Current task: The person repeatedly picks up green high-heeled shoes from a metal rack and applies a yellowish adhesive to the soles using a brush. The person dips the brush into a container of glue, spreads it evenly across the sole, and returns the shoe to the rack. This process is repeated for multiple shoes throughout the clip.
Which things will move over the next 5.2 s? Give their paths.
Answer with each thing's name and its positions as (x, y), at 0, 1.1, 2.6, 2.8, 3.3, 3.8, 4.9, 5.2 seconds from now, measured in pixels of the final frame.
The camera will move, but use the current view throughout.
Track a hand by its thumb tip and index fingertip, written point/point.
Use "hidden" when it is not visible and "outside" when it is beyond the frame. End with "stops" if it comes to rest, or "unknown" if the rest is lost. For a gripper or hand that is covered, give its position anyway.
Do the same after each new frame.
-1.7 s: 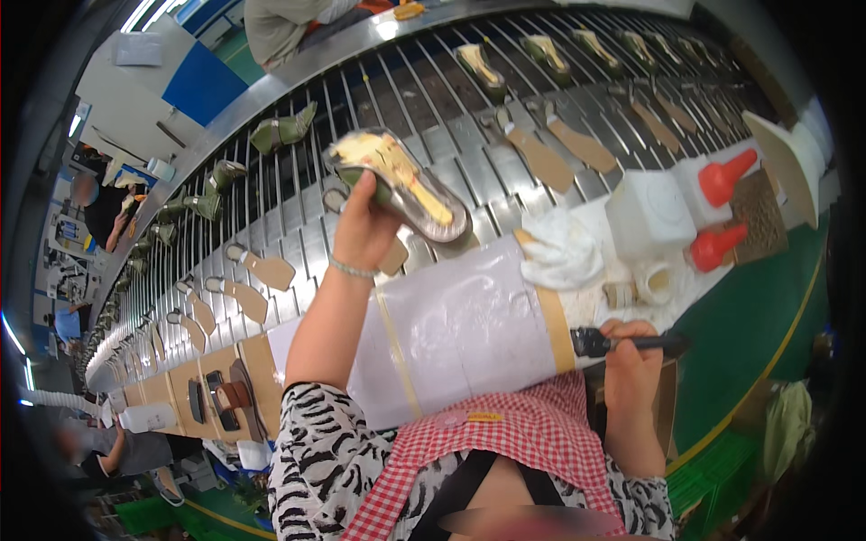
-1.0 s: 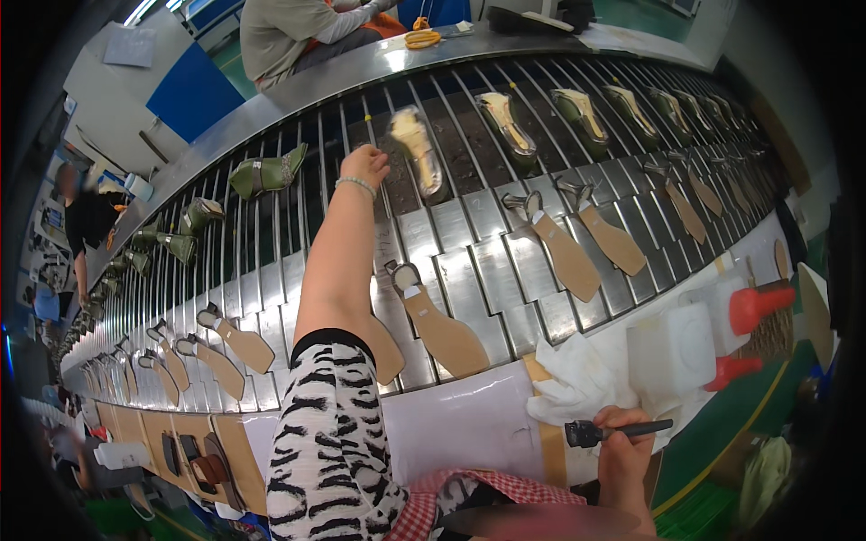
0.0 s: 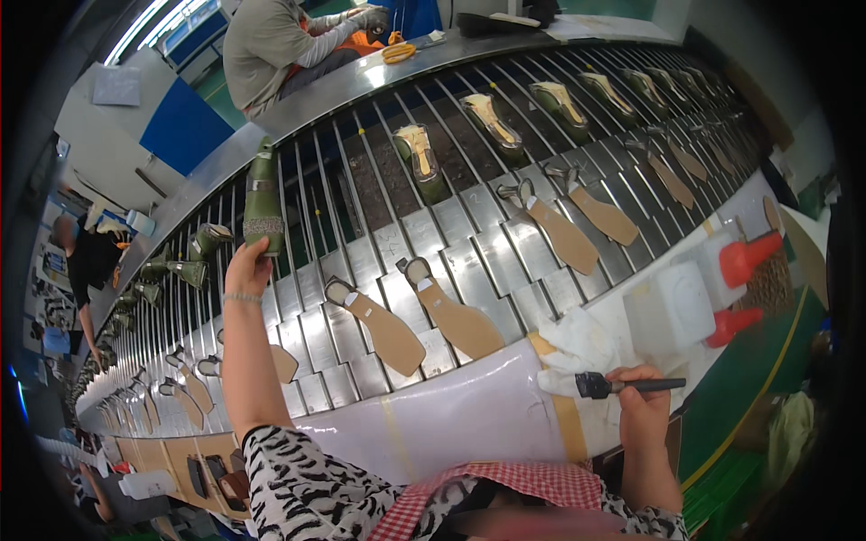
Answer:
black glue brush: (628, 385) (688, 364) (657, 479) (592, 518) (572, 533) (614, 493) (586, 531) outside
green high-heeled shoe: (262, 200) (434, 457) (514, 492) (513, 498) (511, 497) (479, 485) (515, 511) (507, 511)
left hand: (263, 237)/(260, 232) (431, 444)/(410, 408) (520, 475)/(500, 455) (522, 479)/(502, 463) (509, 477)/(497, 463) (425, 463)/(439, 402) outside/(523, 486) (477, 539)/(511, 484)
right hand: (622, 393)/(627, 376) (678, 378)/(686, 367) (662, 484)/(656, 468) (567, 529)/(574, 513) (549, 540)/(554, 531) (603, 502)/(600, 487) (558, 535)/(570, 527) outside

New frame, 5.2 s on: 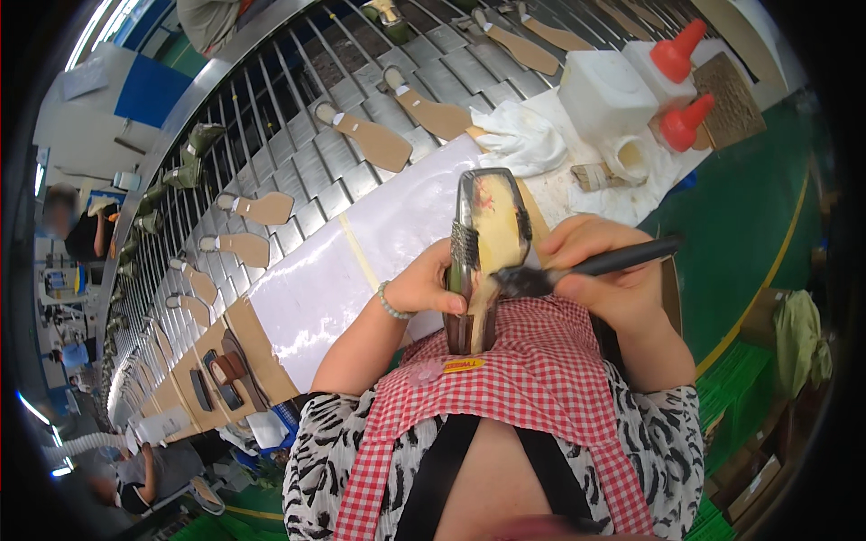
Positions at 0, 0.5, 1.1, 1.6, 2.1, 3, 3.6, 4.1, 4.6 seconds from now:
black glue brush: (585, 268) (667, 155) (674, 168) (664, 162) (572, 269) (549, 301) (558, 243) (538, 258) (519, 265)
green high-heeled shoe: (486, 257) (411, 247) (409, 246) (419, 249) (477, 253) (481, 259) (403, 285) (425, 298) (417, 291)
left hand: (461, 309)/(493, 257) (353, 229)/(445, 216) (353, 232)/(442, 219) (362, 225)/(451, 222) (441, 227)/(488, 230) (451, 237)/(496, 240) (452, 297)/(386, 253) (471, 325)/(406, 269) (465, 323)/(391, 258)
right hand: (558, 287)/(563, 261) (653, 160)/(662, 152) (672, 166)/(670, 161) (679, 164)/(671, 169) (550, 293)/(553, 265) (532, 326)/(535, 305) (544, 252)/(544, 230) (507, 268)/(510, 253) (499, 276)/(501, 262)

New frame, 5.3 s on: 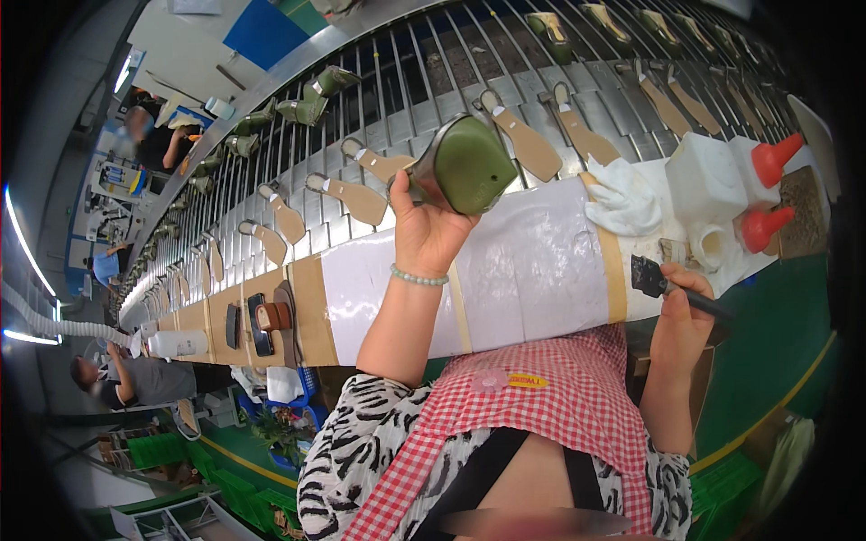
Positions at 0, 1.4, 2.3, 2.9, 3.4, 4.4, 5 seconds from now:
black glue brush: (679, 292) (681, 272) (729, 326) (717, 409) (716, 400) (710, 422) (710, 406)
green high-heeled shoe: (460, 168) (445, 44) (501, 40) stops
white cloth rag: (622, 197) (622, 197) (622, 197) (615, 216) (616, 222) (596, 213) (471, 295)
left hand: (400, 170)/(429, 160) (424, 43)/(433, 30) (640, 154)/(651, 171) (629, 187)/(623, 192) (625, 162)/(624, 181) (590, 228)/(587, 206) (470, 305)/(473, 289)
right hand: (671, 296)/(677, 277) (661, 277)/(669, 262) (711, 333)/(723, 312) (699, 402)/(716, 389) (699, 390)/(715, 383) (692, 413)/(708, 405) (696, 400)/(709, 386)

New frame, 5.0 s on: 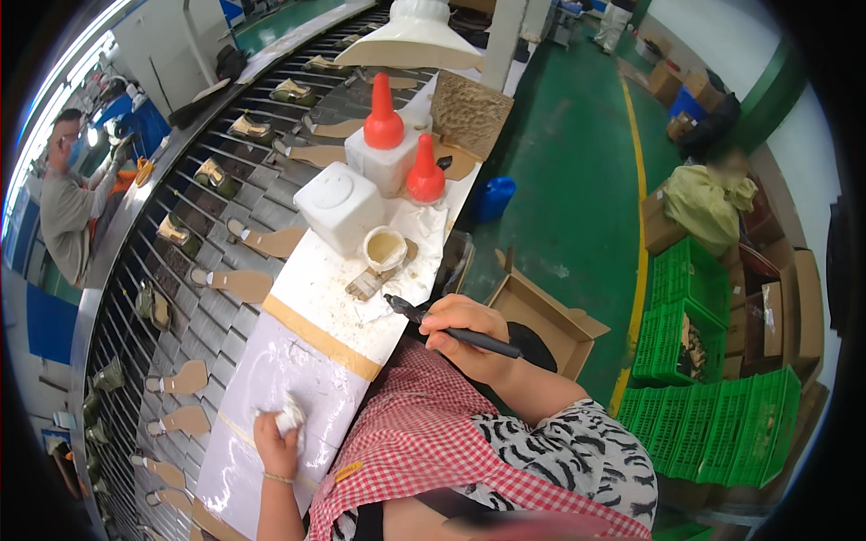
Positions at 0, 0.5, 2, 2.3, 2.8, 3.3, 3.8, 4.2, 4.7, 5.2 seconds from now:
black glue brush: (451, 327) (463, 316) (372, 285) (414, 251) (398, 227) (395, 236) (406, 235) (416, 225) (325, 378) (325, 422)
green high-heeled shoe: (152, 304) (152, 304) (225, 441) (250, 453) (226, 436) (216, 404) (241, 417) (257, 421) (289, 421) (286, 422)
white cloth rag: (288, 421) (285, 287) (294, 296) stops
left hand: (293, 427)/(282, 416) (285, 281)/(279, 274) (168, 402)/(179, 402) (249, 447)/(244, 438) (208, 442)/(210, 407) (227, 413)/(211, 391) (280, 410)/(227, 378) (302, 407)/(242, 384) (328, 405)/(268, 391) (328, 413)/(270, 396)
right hand: (430, 339)/(427, 322) (448, 327)/(447, 306) (358, 303)/(357, 284) (401, 270)/(405, 253) (398, 242)/(399, 226) (397, 253)/(394, 238) (421, 221)/(420, 226) (435, 216)/(431, 222) (326, 401)/(311, 382) (317, 439)/(307, 425)

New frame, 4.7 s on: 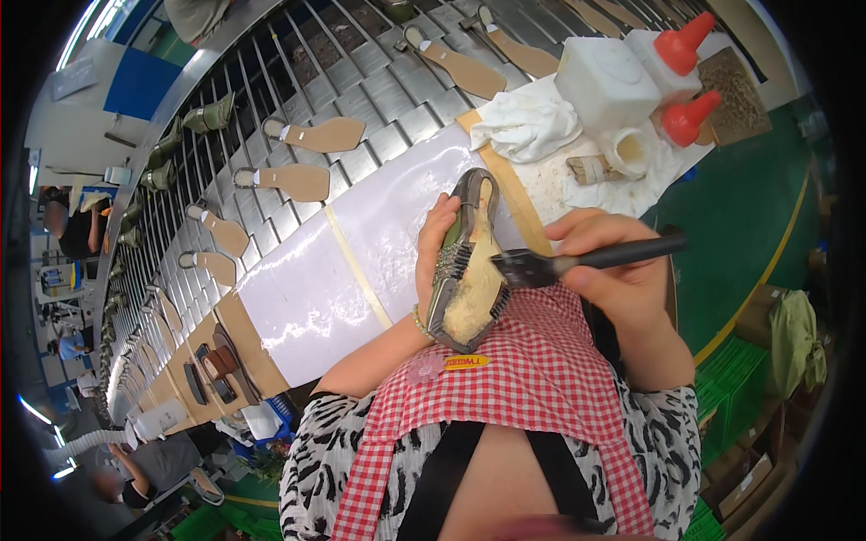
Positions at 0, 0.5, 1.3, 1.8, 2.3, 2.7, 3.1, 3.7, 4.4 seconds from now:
black glue brush: (589, 258) (542, 300) (570, 232) (587, 252) (591, 272) (582, 250) (696, 180) (650, 152) (648, 159)
green high-heeled shoe: (467, 262) (466, 264) (464, 256) (491, 267) (493, 264) (479, 264) (421, 234) (395, 241) (398, 242)
left hand: (498, 261)/(449, 210) (496, 270)/(448, 218) (470, 305)/(489, 243) (487, 320)/(512, 264) (484, 322)/(513, 261) (470, 309)/(494, 252) (391, 232)/(422, 206) (348, 228)/(399, 211) (347, 224)/(402, 211)
right hand: (566, 281)/(570, 251) (512, 312)/(519, 291) (557, 241)/(556, 214) (546, 276)/(554, 254) (548, 290)/(557, 270) (552, 280)/(557, 260) (677, 181)/(685, 173) (642, 165)/(649, 152) (667, 160)/(658, 162)

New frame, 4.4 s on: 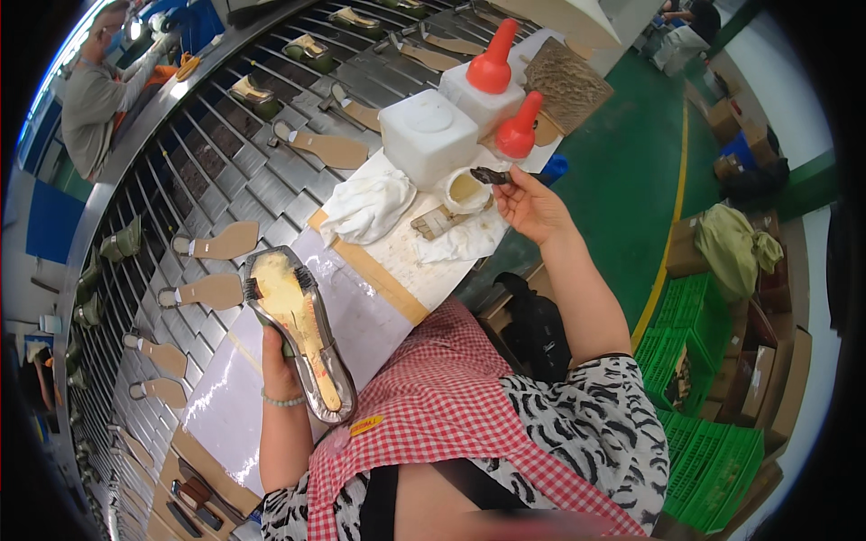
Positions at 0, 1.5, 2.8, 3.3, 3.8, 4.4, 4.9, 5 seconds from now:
black glue brush: (495, 177) (435, 377) (382, 318) (387, 331) (435, 286) (413, 245) (384, 218) (385, 211)
green high-heeled shoe: (299, 331) (362, 338) (334, 377) (331, 378) (228, 321) (195, 120) (212, 118) (212, 118)
green high-heeled shoe: (120, 242) (120, 242) (120, 242) (120, 242) (120, 242) (120, 242) (123, 222) (122, 228)
left hand: (251, 327)/(295, 304) (330, 327)/(355, 303) (373, 382)/(302, 361) (370, 378)/(304, 363) (204, 330)/(209, 299) (190, 129)/(182, 115) (127, 231)/(122, 201) (123, 237)/(120, 225)
right hand: (513, 170)/(507, 175) (416, 397)/(409, 385) (365, 332)/(364, 319) (362, 356)/(357, 344) (434, 296)/(427, 278) (406, 260)/(412, 236) (378, 228)/(388, 213) (380, 223)/(392, 207)

